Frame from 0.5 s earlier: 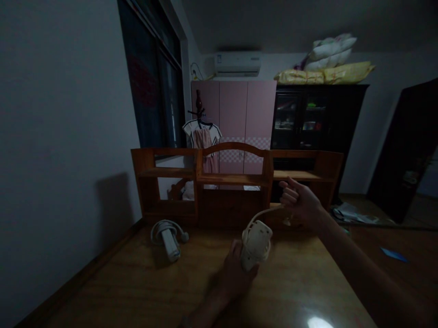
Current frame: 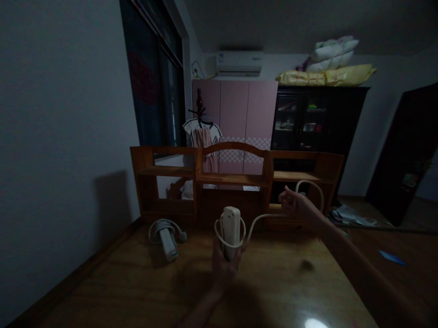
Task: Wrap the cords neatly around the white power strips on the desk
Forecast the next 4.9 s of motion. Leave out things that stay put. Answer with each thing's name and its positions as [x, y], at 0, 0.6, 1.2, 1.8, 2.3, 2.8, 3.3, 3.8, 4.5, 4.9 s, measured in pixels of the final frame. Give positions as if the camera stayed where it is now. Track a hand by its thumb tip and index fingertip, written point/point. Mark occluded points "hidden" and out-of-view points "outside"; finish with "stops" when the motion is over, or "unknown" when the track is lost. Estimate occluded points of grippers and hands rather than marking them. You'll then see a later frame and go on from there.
white power strip with cord: [231, 234] [244, 244] [231, 235] [265, 262] [230, 236] [227, 237] [268, 265] [273, 275] [276, 286] [275, 285]
left hand: [239, 247]/[221, 229] [248, 264]/[231, 236] [239, 247]/[221, 229] [258, 286]/[249, 248] [237, 245]/[224, 233] [233, 243]/[222, 232] [258, 288]/[254, 250] [259, 297]/[263, 257] [264, 310]/[270, 267] [263, 312]/[271, 268]
right hand: [284, 188]/[283, 200] [261, 216]/[263, 211] [248, 269]/[246, 267] [264, 251]/[264, 255] [289, 222]/[292, 224] [281, 228]/[284, 222] unknown

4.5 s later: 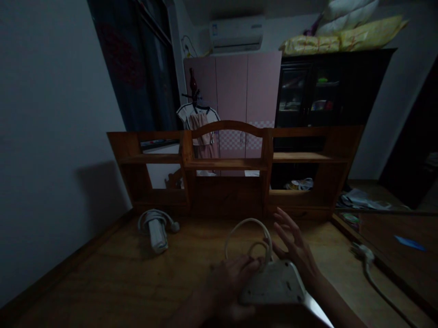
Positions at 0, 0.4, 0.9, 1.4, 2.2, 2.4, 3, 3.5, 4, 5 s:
white power strip with cord: [272, 285] [271, 284] [271, 270] [264, 257] [266, 266] [256, 255] [207, 224] [196, 219] [233, 244] [218, 230]
left hand: [256, 314]/[265, 262] [256, 315]/[266, 264] [259, 300]/[260, 249] [256, 282]/[249, 244] [263, 294]/[253, 244] [255, 276]/[245, 233] [223, 236]/[199, 214] [209, 225]/[183, 209] [231, 257]/[217, 233] [223, 241]/[206, 216]
right hand: [274, 245]/[273, 228] [273, 245]/[262, 232] [278, 238]/[272, 233] [281, 232]/[279, 230] [278, 234]/[275, 232] [274, 233]/[270, 228] [262, 248]/[266, 253] [259, 249]/[265, 254] [305, 179]/[305, 185] [232, 200]/[231, 208]

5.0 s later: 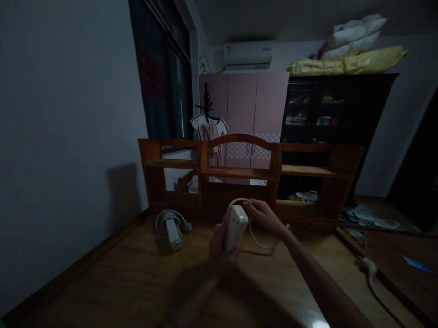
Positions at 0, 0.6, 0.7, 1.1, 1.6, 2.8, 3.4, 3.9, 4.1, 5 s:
white power strip with cord: [235, 230] [220, 219] [226, 222] [252, 240] [257, 241] [222, 218] [220, 220] [222, 223] [238, 240] [241, 228]
left hand: [238, 240]/[225, 217] [221, 229]/[215, 210] [224, 234]/[223, 212] [240, 251]/[252, 233] [250, 256]/[248, 231] [221, 231]/[212, 209] [219, 232]/[212, 211] [220, 236]/[212, 214] [235, 252]/[236, 226] [241, 242]/[232, 217]
right hand: [247, 205]/[245, 212] [245, 237]/[241, 239] [245, 235]/[244, 240] [259, 232]/[259, 230] [260, 212]/[257, 212] [248, 221]/[246, 223] [252, 228]/[253, 231] [239, 233]/[238, 237] [248, 225]/[249, 230] [247, 220]/[244, 222]

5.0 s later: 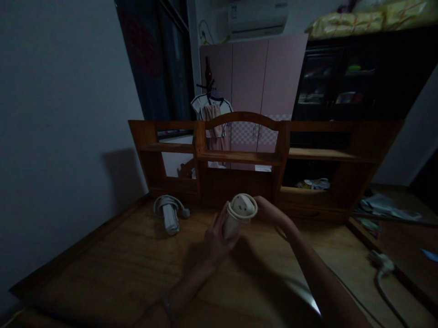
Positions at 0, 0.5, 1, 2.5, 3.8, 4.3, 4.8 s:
white power strip with cord: [237, 217] [213, 206] [219, 209] [234, 215] [231, 229] [267, 258] [232, 217]
left hand: [236, 231]/[227, 205] [215, 218]/[204, 200] [221, 220]/[210, 205] [236, 229]/[225, 205] [233, 237]/[231, 215] [251, 268]/[251, 237] [237, 231]/[223, 209]
right hand: [244, 209]/[242, 210] [240, 208]/[243, 209] [242, 224]/[240, 227] [244, 212]/[244, 218] [240, 219]/[240, 223] [256, 223]/[254, 222] [243, 208]/[243, 213]

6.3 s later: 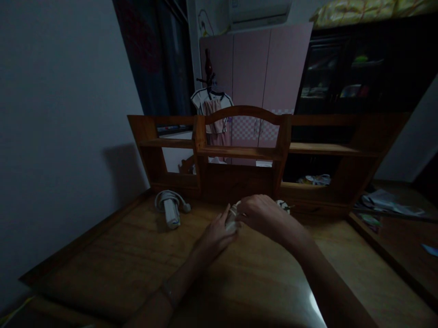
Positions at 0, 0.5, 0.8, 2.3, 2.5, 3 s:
white power strip with cord: [232, 221] [251, 238] [265, 250] [224, 218] stops
left hand: [238, 232]/[232, 207] [243, 248]/[247, 226] [254, 260]/[253, 234] unknown
right hand: [244, 214]/[246, 219] [250, 220]/[252, 221] [252, 228]/[255, 225] [228, 211]/[240, 213] [229, 208]/[238, 204] [226, 212]/[237, 203]

